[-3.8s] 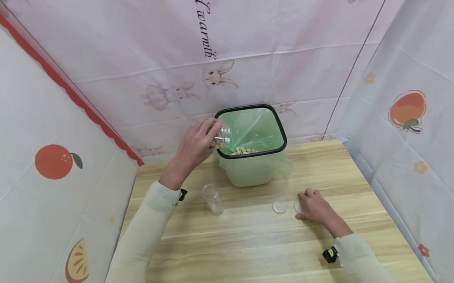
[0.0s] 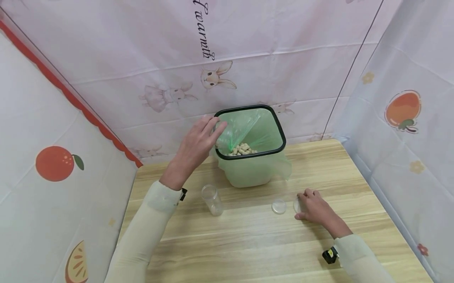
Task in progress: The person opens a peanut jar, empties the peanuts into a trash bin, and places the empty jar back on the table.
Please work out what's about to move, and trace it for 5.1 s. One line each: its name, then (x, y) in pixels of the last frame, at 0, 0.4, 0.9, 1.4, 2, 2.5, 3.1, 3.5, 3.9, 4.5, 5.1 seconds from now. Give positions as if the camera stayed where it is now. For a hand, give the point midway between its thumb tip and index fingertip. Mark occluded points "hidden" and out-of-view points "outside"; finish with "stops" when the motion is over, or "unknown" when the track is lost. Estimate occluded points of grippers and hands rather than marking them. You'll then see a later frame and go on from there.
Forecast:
clear plastic peanut jar: (219, 134) (220, 133) (221, 132) (221, 132) (222, 132) (216, 137) (203, 139) (197, 145) (193, 155) (208, 177) (231, 188)
left hand: (215, 127) (218, 127) (219, 128) (222, 128) (221, 129) (211, 126) (199, 138) (191, 145) (189, 157) (206, 177) (229, 190)

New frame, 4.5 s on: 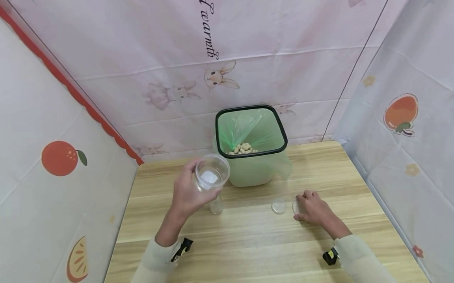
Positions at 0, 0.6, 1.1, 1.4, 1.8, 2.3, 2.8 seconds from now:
clear plastic peanut jar: (211, 175) (233, 186) (248, 197) (252, 200) (252, 203) (252, 207) (252, 208)
left hand: (208, 175) (230, 188) (245, 197) (249, 201) (250, 203) (250, 207) (249, 209)

